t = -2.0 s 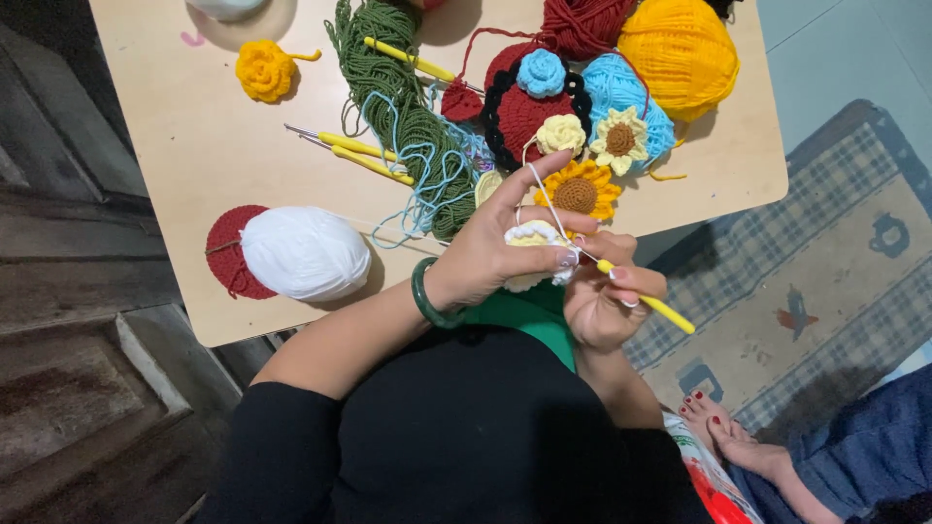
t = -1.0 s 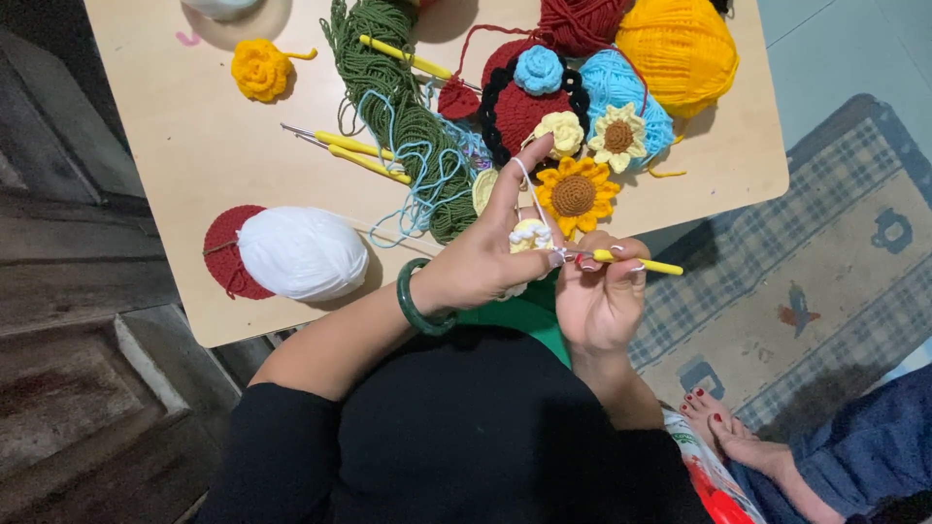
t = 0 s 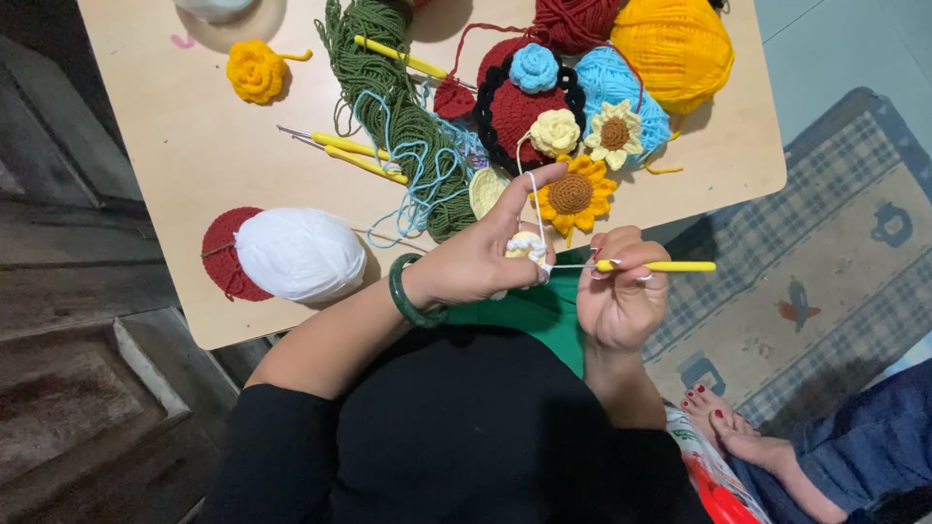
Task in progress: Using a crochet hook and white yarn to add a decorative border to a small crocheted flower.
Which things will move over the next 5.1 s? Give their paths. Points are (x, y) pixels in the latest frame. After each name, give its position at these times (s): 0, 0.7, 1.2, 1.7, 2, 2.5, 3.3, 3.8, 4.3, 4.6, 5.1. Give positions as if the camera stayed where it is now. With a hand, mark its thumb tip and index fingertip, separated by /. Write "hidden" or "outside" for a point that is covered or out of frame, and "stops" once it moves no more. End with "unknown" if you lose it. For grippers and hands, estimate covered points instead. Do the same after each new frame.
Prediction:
yellow-handled crochet hook: (635, 266) (610, 295) (635, 271) (612, 251) (624, 249) (647, 236) (633, 244) (607, 289) (620, 284) (626, 286) (639, 271)
pale yellow crocheted flower with white border: (527, 256) (541, 258) (558, 272) (544, 286) (567, 292) (585, 280) (576, 286) (542, 279) (535, 284) (521, 279) (514, 273)
left hand: (541, 276)/(562, 171) (564, 266)/(562, 158) (533, 263)/(543, 198) (522, 241)/(535, 197) (526, 280)/(528, 283) (450, 243)/(486, 189) (513, 259)/(532, 255) (573, 257)/(581, 201) (565, 266)/(572, 195) (553, 261)/(565, 189) (543, 261)/(571, 211)
right hand: (650, 268)/(620, 267) (593, 296)/(591, 289) (650, 280)/(623, 273) (627, 259)/(600, 253) (644, 255)/(617, 255) (664, 239)/(639, 237) (653, 247)/(627, 246) (599, 290)/(583, 277) (610, 302)/(597, 289) (628, 303)/(611, 291) (657, 280)/(633, 276)

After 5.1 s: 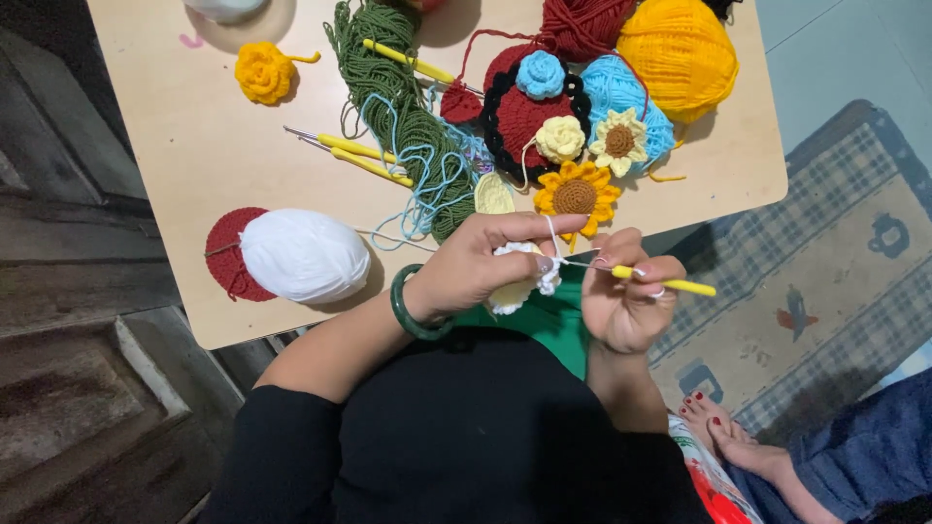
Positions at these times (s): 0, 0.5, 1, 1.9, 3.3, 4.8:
yellow-handled crochet hook: (642, 277) (599, 303) (603, 297) (643, 280) (640, 278) (632, 261)
pale yellow crocheted flower with white border: (520, 277) (546, 277) (553, 267) (523, 289) (510, 292) (553, 258)
left hand: (549, 264)/(577, 216) (565, 272)/(576, 194) (563, 262)/(576, 193) (551, 272)/(586, 217) (537, 277)/(587, 233) (550, 263)/(568, 224)
right hand: (660, 286)/(636, 281) (571, 298)/(584, 300) (579, 298)/(578, 295) (654, 288)/(636, 281) (649, 287)/(630, 280) (641, 268)/(618, 263)

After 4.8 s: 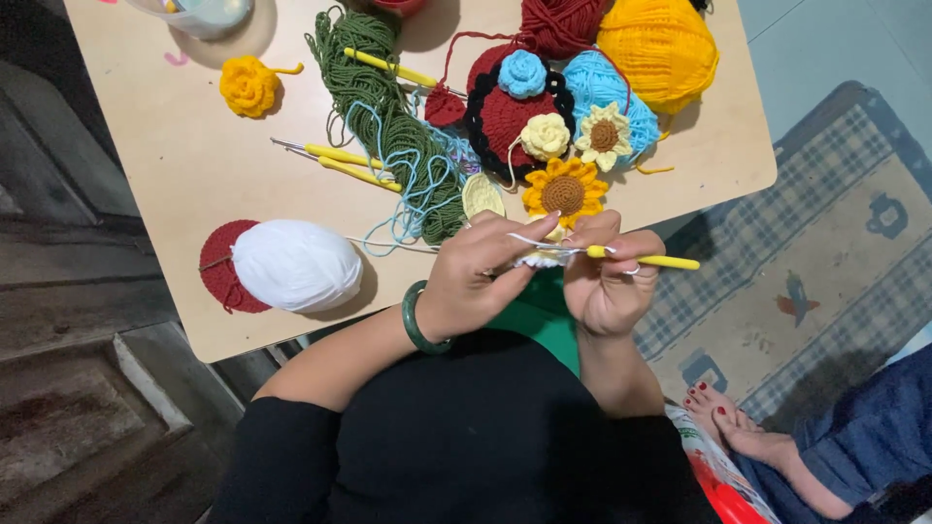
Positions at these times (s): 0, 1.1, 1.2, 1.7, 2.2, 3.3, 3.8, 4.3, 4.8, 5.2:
yellow-handled crochet hook: (619, 255) (632, 262) (637, 266) (636, 258) (634, 280) (581, 299) (619, 312) (639, 291) (630, 257) (618, 251)
pale yellow crocheted flower with white border: (539, 256) (537, 251) (537, 251) (529, 255) (526, 253) (523, 259) (520, 278) (514, 263) (523, 267) (522, 262)
left hand: (537, 261)/(552, 222) (527, 261)/(540, 228) (528, 260)/(539, 226) (525, 261)/(538, 227) (520, 257)/(538, 227) (532, 264)/(531, 204) (532, 277)/(547, 202) (521, 264)/(545, 212) (559, 285)/(567, 189) (559, 263)/(566, 186)
right hand: (628, 262)/(606, 258) (643, 268)/(617, 261) (644, 273)/(618, 266) (644, 259)/(617, 257) (629, 278)/(601, 273) (558, 308)/(564, 289) (605, 335)/(590, 305) (653, 302)/(622, 285) (650, 255)/(625, 248) (639, 247)/(615, 244)

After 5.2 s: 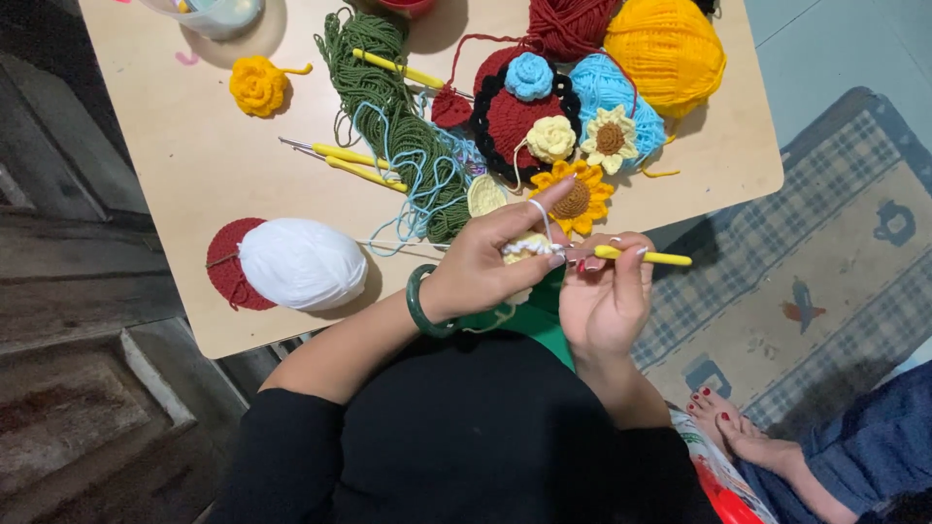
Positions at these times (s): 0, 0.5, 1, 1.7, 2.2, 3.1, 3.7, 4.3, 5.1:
yellow-handled crochet hook: (623, 253) (597, 240) (594, 244) (600, 252) (600, 252) (604, 260) (615, 269) (622, 284) (624, 295)
pale yellow crocheted flower with white border: (527, 262) (535, 268) (527, 260) (528, 266) (526, 266) (515, 270) (509, 278) (501, 278) (495, 281)
left hand: (564, 264)/(572, 187) (560, 250)/(572, 190) (546, 235)/(551, 168) (544, 236)/(552, 155) (542, 235)/(549, 160) (537, 240)/(555, 153) (544, 266)/(577, 163) (533, 270)/(586, 188) (518, 275)/(580, 219)
right hand: (645, 250)/(621, 246) (613, 233)/(595, 230) (606, 242)/(593, 231) (612, 252)/(603, 240) (611, 254)/(602, 241) (613, 260)/(604, 249) (622, 273)/(609, 267) (623, 289)/(606, 281) (609, 294)/(596, 289)

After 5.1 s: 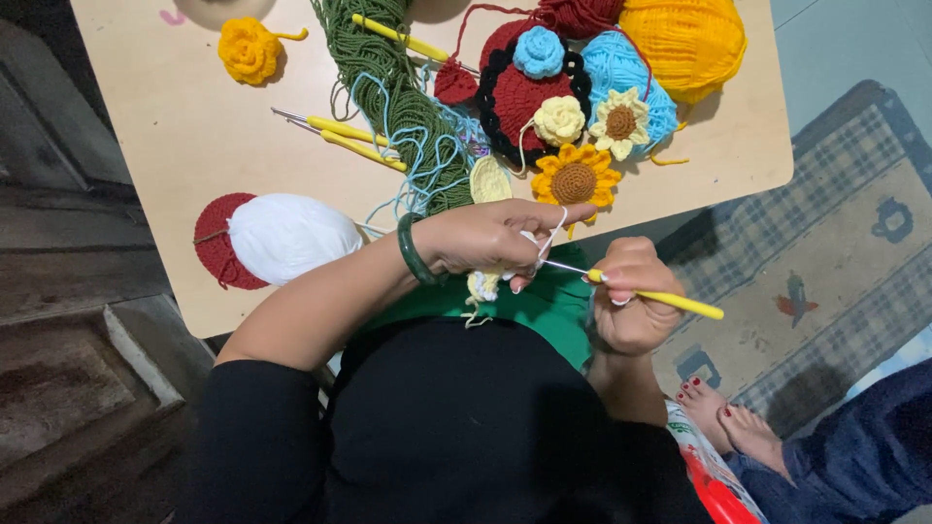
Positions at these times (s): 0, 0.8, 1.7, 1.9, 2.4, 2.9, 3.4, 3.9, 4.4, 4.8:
yellow-handled crochet hook: (632, 288) (623, 257) (634, 278) (637, 283) (645, 274) (617, 291) (633, 288) (640, 299) (596, 296) (619, 274)
pale yellow crocheted flower with white border: (499, 269) (544, 248) (541, 266) (535, 269) (541, 270) (567, 271) (541, 274) (524, 282) (561, 258) (540, 275)
left hand: (523, 264)/(590, 208) (570, 246)/(611, 159) (568, 252)/(591, 171) (567, 261)/(600, 181) (570, 265)/(603, 205) (598, 260)/(613, 194) (576, 257)/(605, 193) (560, 265)/(603, 211) (575, 254)/(609, 212) (572, 260)/(597, 246)
right hand: (617, 287)/(602, 280) (626, 258)/(622, 249) (627, 281)/(624, 275) (633, 289)/(625, 283) (642, 278)/(640, 272) (604, 289)/(602, 289) (628, 292)/(628, 292) (638, 306)/(629, 307) (581, 284)/(582, 292) (615, 279)/(614, 275)

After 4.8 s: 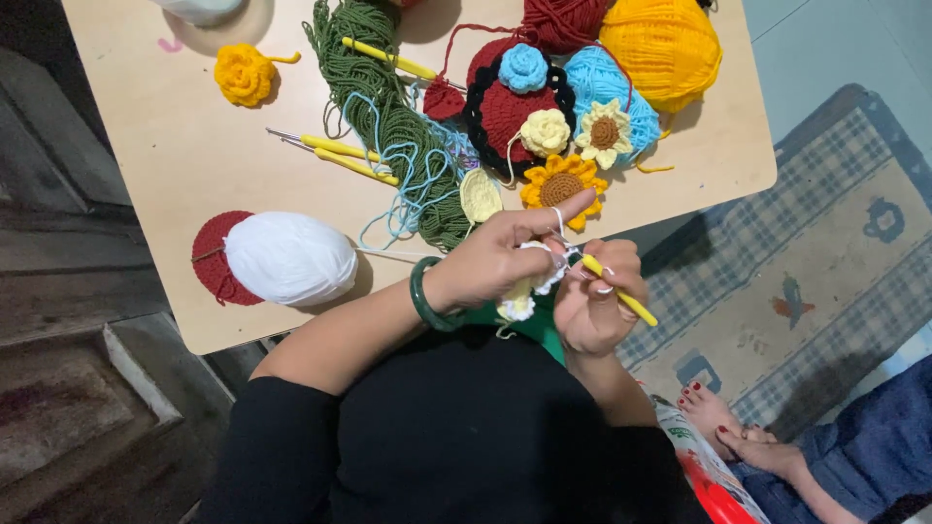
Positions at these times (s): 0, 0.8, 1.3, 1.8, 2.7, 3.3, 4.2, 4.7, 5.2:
yellow-handled crochet hook: (607, 278) (618, 282) (589, 281) (602, 243) (602, 244) (589, 237) (606, 227) (612, 230) (605, 259)
pale yellow crocheted flower with white border: (529, 281) (497, 281) (532, 276) (550, 255) (540, 265) (534, 251) (516, 244) (512, 249) (529, 260)
left hand: (559, 265)/(583, 251) (531, 262)/(573, 215) (557, 259)/(595, 198) (545, 232)/(568, 196) (555, 236)/(562, 188) (535, 228)/(550, 186) (532, 245)/(532, 164) (523, 250)/(531, 169) (548, 242)/(538, 158)
right hand: (604, 283)/(603, 279) (622, 290)/(611, 286) (565, 284)/(565, 271) (602, 251)/(596, 240) (602, 252)/(594, 243) (583, 241)/(577, 235) (610, 231)/(593, 224) (616, 235)/(599, 230) (540, 248)/(591, 255)

